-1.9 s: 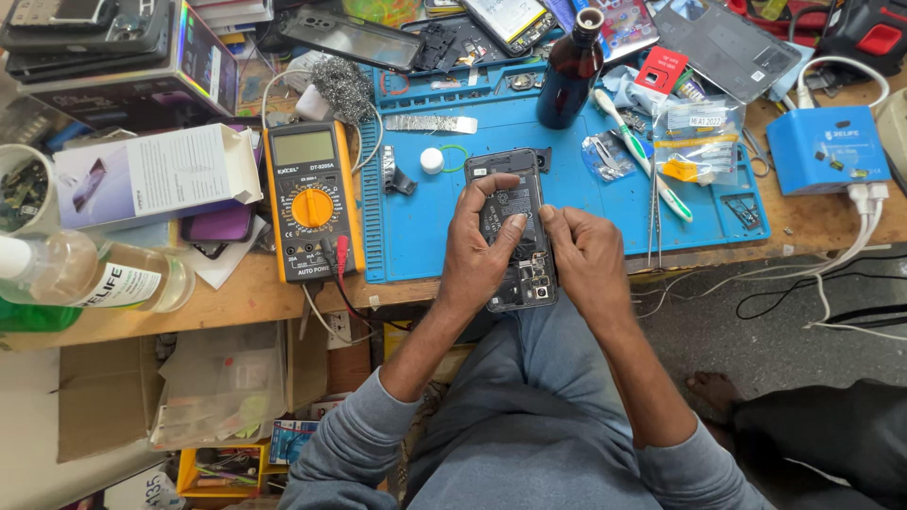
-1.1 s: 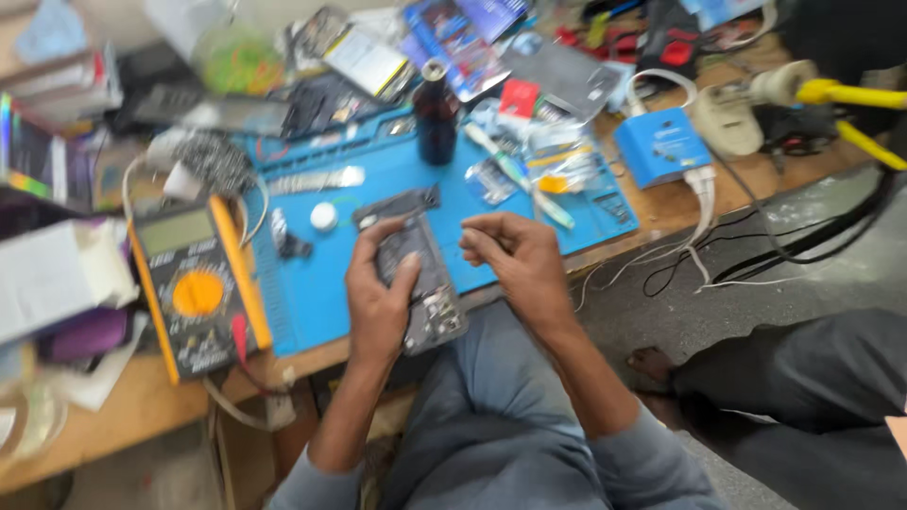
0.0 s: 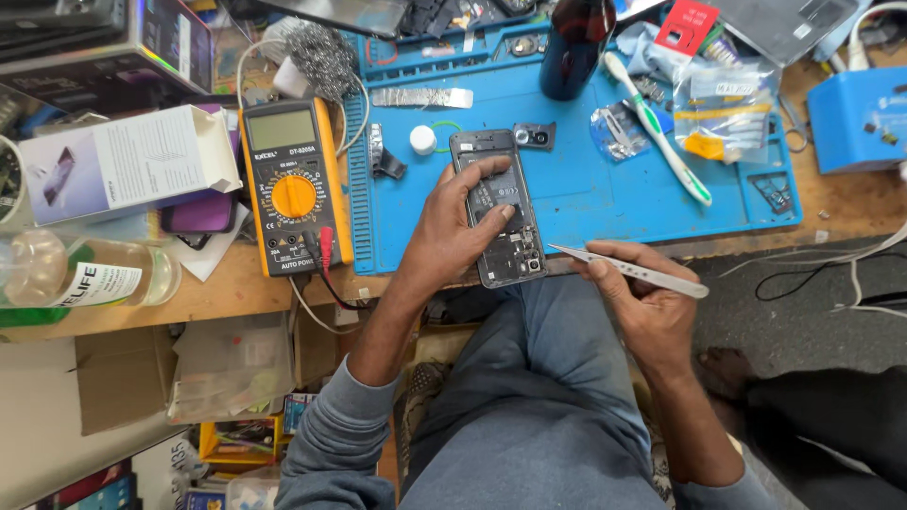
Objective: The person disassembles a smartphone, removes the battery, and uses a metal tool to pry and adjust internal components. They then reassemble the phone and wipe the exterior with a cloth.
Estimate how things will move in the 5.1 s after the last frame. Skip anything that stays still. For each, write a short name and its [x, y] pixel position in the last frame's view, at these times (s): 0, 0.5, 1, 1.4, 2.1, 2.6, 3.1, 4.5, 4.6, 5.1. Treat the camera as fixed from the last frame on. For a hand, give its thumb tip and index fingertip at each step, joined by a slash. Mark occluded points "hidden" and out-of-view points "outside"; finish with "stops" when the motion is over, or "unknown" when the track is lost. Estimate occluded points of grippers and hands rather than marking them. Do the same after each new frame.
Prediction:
opened black smartphone: [497, 207] [498, 208] [501, 208] [499, 210] [495, 197] [504, 202] [502, 201] [503, 189] stops
perforated metal tweezers: [631, 269] [606, 299] [576, 264] [574, 262] [655, 163] [660, 157] stops
clear plastic bag with yellow stripes: [724, 111] [724, 111] [724, 111] [724, 111] [724, 111] [829, 45] [840, 33] [791, 82] stops
gray phone back cover: [787, 21] [787, 21] [787, 21] [787, 21] [787, 21] [787, 21] outside outside stops
left hand: [508, 211]/[506, 162] [511, 210]/[507, 162] [512, 212]/[510, 162] [513, 210]/[509, 160] [498, 194]/[493, 147] [508, 198]/[503, 152] [490, 191]/[479, 133] [481, 187]/[436, 128] [482, 188]/[435, 128] [486, 188]/[491, 144]
right hand: [595, 265]/[595, 245] [573, 283]/[574, 262] [555, 252]/[554, 230] [550, 246]/[548, 222] [644, 194]/[678, 164] [843, 15]/outside outside outside outside/[720, 8] outside

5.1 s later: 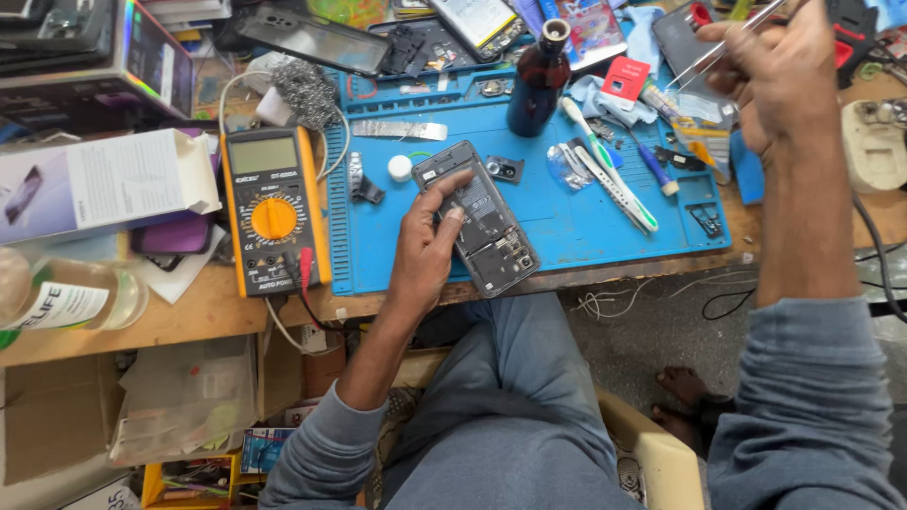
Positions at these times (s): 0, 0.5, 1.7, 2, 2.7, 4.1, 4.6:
opened black smartphone: [476, 218] [477, 232] [476, 232] [476, 233] [480, 236] [480, 245] [481, 252]
long metal tweezers: [723, 50] [675, 232] [588, 318] [580, 313] [574, 297] [514, 245] [542, 219]
left hand: [460, 213]/[465, 173] [481, 229]/[477, 186] [486, 232]/[477, 191] [485, 231]/[478, 189] [485, 231]/[477, 191] [482, 247]/[474, 231] [484, 249]/[445, 162]
right hand: [725, 29]/outside [619, 230]/[634, 221] [558, 302]/[557, 286] [547, 289]/[548, 273] [538, 267]/[538, 251] [479, 213]/[478, 196] [495, 200]/[492, 184]

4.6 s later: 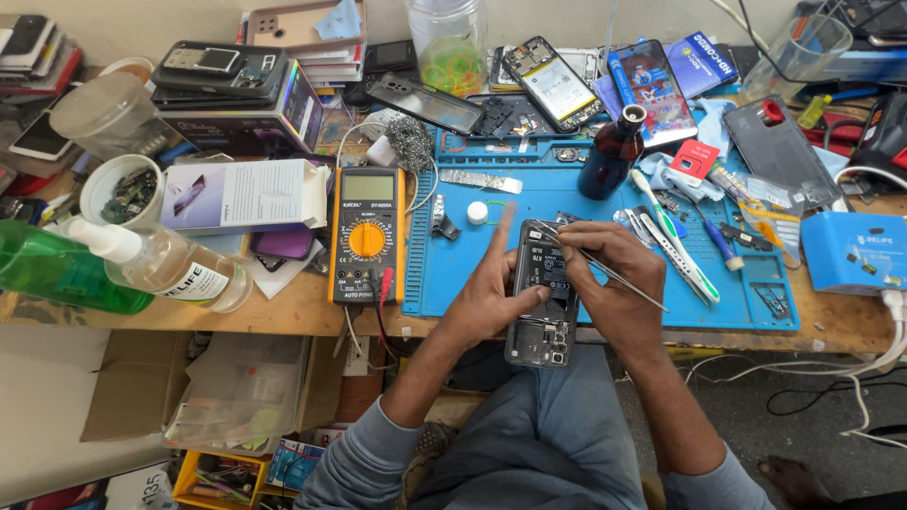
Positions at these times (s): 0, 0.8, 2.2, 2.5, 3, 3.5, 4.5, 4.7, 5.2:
opened black smartphone: [543, 293] [538, 280] [497, 245] [483, 249] [483, 248] [476, 280] [475, 298] stops
long metal tweezers: [607, 269] [606, 306] [624, 362] [636, 353] [612, 358] [620, 347] [598, 330] stops
left hand: [546, 291]/[520, 210] [501, 236]/[533, 204] [450, 222]/[494, 184] [428, 234]/[481, 194] [427, 234]/[476, 194] [449, 262]/[443, 229] [476, 298]/[433, 257] stops
right hand: [565, 247]/[563, 233] [552, 274]/[544, 256] [582, 343]/[573, 327] [593, 331]/[591, 314] [579, 338]/[578, 318] [578, 326]/[581, 307] [562, 309]/[564, 294] stops

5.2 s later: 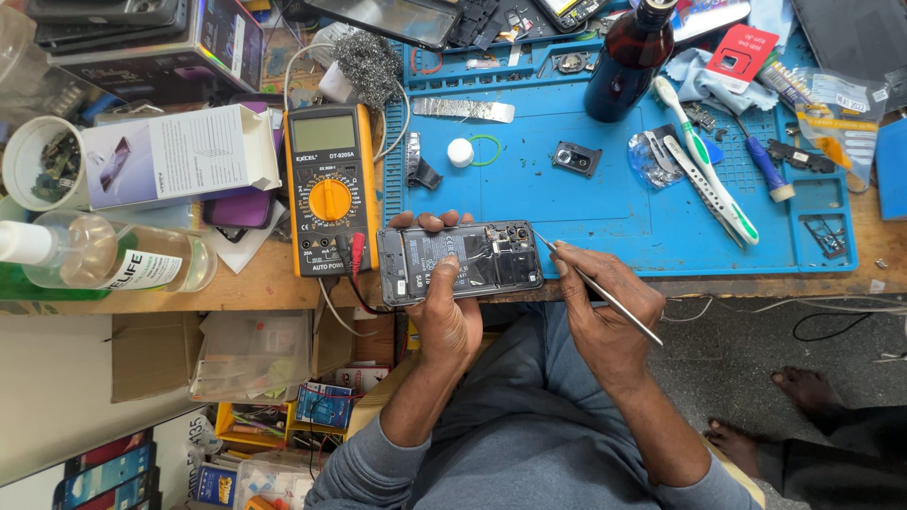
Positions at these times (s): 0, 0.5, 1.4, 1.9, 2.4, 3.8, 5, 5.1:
long metal tweezers: [601, 290] [597, 287] [599, 276] [619, 272] [711, 257] [731, 379] [611, 274] [611, 272]
right hand: [558, 265]/[560, 247] [555, 261]/[557, 247] [552, 255]/[554, 234] [570, 254]/[571, 237] [669, 238]/[668, 232] [687, 339]/[653, 284] [554, 247]/[555, 232] [553, 245]/[554, 231]

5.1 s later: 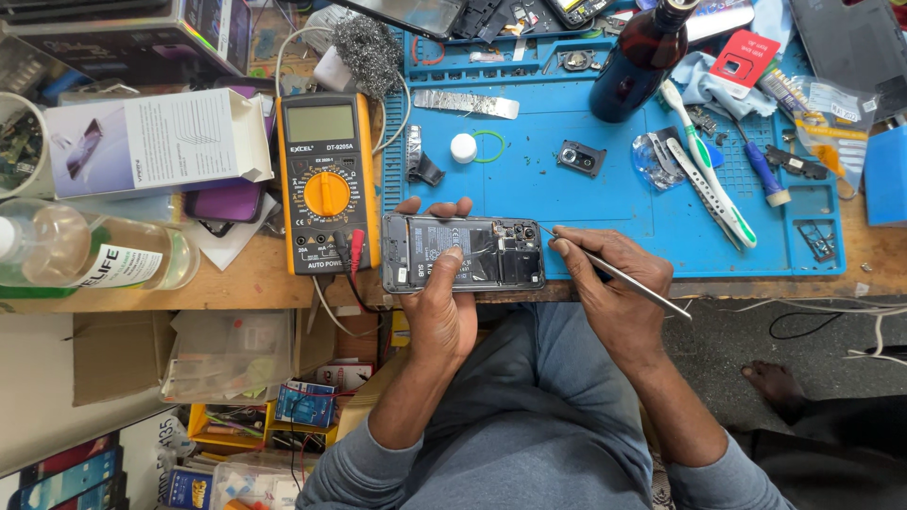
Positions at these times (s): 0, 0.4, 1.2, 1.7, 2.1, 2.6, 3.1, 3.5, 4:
opened black smartphone: [462, 254] [462, 254] [463, 253] [464, 253] [464, 255] [492, 244] stops
long metal tweezers: [618, 273] [622, 273] [622, 267] [632, 264] [731, 187] [699, 204] stops
left hand: [463, 252]/[415, 204] [464, 252]/[416, 204] [464, 254]/[416, 204] [464, 253]/[416, 203] [462, 259]/[418, 199] [494, 250]/[458, 185] [498, 249]/[464, 185] [496, 251]/[458, 188] [493, 249]/[453, 185]
right hand: [560, 246]/[561, 231] [565, 246]/[563, 234] [560, 242]/[560, 228] [565, 238]/[563, 228] [678, 216]/[692, 209] [598, 230]/[597, 213] [577, 231]/[588, 224] [577, 235]/[588, 228] [690, 232]/[663, 249]

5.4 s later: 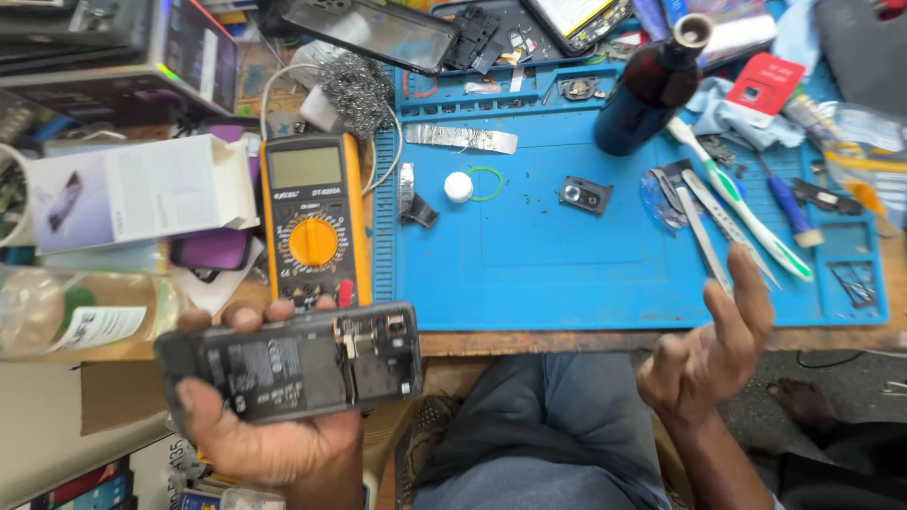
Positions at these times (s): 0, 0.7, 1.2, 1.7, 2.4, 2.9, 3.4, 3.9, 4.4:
opened black smartphone: [291, 366] [483, 329] [555, 348] [529, 278] [498, 257] [566, 282] [546, 295] [542, 303] [538, 300]
left hand: [195, 386]/[208, 327] [410, 330]/[416, 270] [468, 367]/[589, 327] [496, 305]/[518, 214] [509, 276]/[498, 238] [541, 292]/[568, 262] [528, 307]/[525, 281] [515, 319]/[522, 295] [511, 315]/[516, 291]
right hand: [680, 340]/[713, 283] [625, 353]/[647, 293] [625, 261]/[611, 226] [606, 327]/[612, 285] [679, 329]/[693, 293] [760, 296]/[776, 265] [898, 255]/outside outside [754, 236]/[780, 181]

